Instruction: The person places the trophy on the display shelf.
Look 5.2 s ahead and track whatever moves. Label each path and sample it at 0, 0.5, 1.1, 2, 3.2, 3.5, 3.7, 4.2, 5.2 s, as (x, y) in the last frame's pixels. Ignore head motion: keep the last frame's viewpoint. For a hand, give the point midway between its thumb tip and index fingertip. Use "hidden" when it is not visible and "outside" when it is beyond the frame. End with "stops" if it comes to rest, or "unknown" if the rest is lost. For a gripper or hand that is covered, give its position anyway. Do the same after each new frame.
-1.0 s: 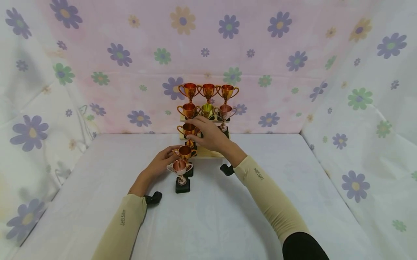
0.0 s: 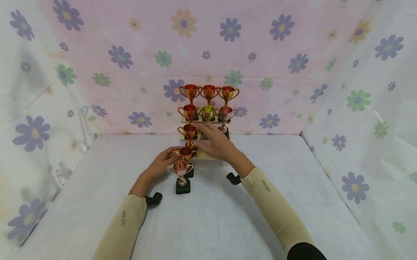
small gold trophy with black base: (186, 160) (186, 160) (186, 160) (186, 160) (186, 160) (186, 159) (188, 159) (192, 160) (199, 155)
right hand: (189, 134) (192, 139) (191, 138) (184, 152) (182, 154) (182, 154) (183, 154) (186, 153) (194, 148)

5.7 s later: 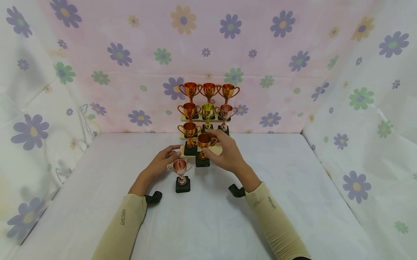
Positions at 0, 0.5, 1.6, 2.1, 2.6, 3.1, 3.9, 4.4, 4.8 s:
small gold trophy with black base: (203, 149) (208, 144) (209, 140) (207, 139) (207, 138) (207, 139) (211, 137) stops
right hand: (200, 140) (206, 136) (207, 131) (205, 131) (206, 131) (208, 130) (206, 132) (188, 147) (178, 161)

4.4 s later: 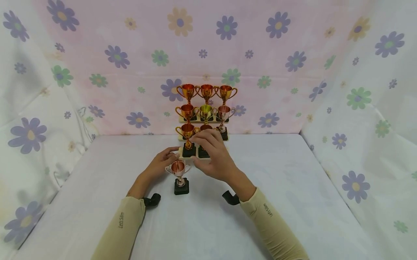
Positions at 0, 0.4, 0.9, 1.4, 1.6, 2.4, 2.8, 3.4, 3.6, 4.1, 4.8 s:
small rose-silver trophy with black base: (180, 177) (180, 177) (180, 177) (180, 177) (180, 177) (185, 176) (190, 171) (201, 161) (204, 159) (213, 150) (224, 142)
right hand: (186, 149) (176, 163) (171, 171) (170, 173) (171, 173) (175, 171) (181, 165) (193, 154) (196, 150) (208, 142) (220, 133)

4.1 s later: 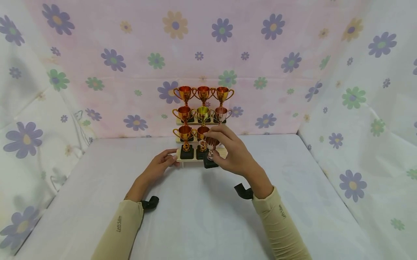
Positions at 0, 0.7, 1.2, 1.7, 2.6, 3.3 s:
small rose-silver trophy with black base: (211, 151) (221, 143) stops
right hand: (205, 143) (217, 134) stops

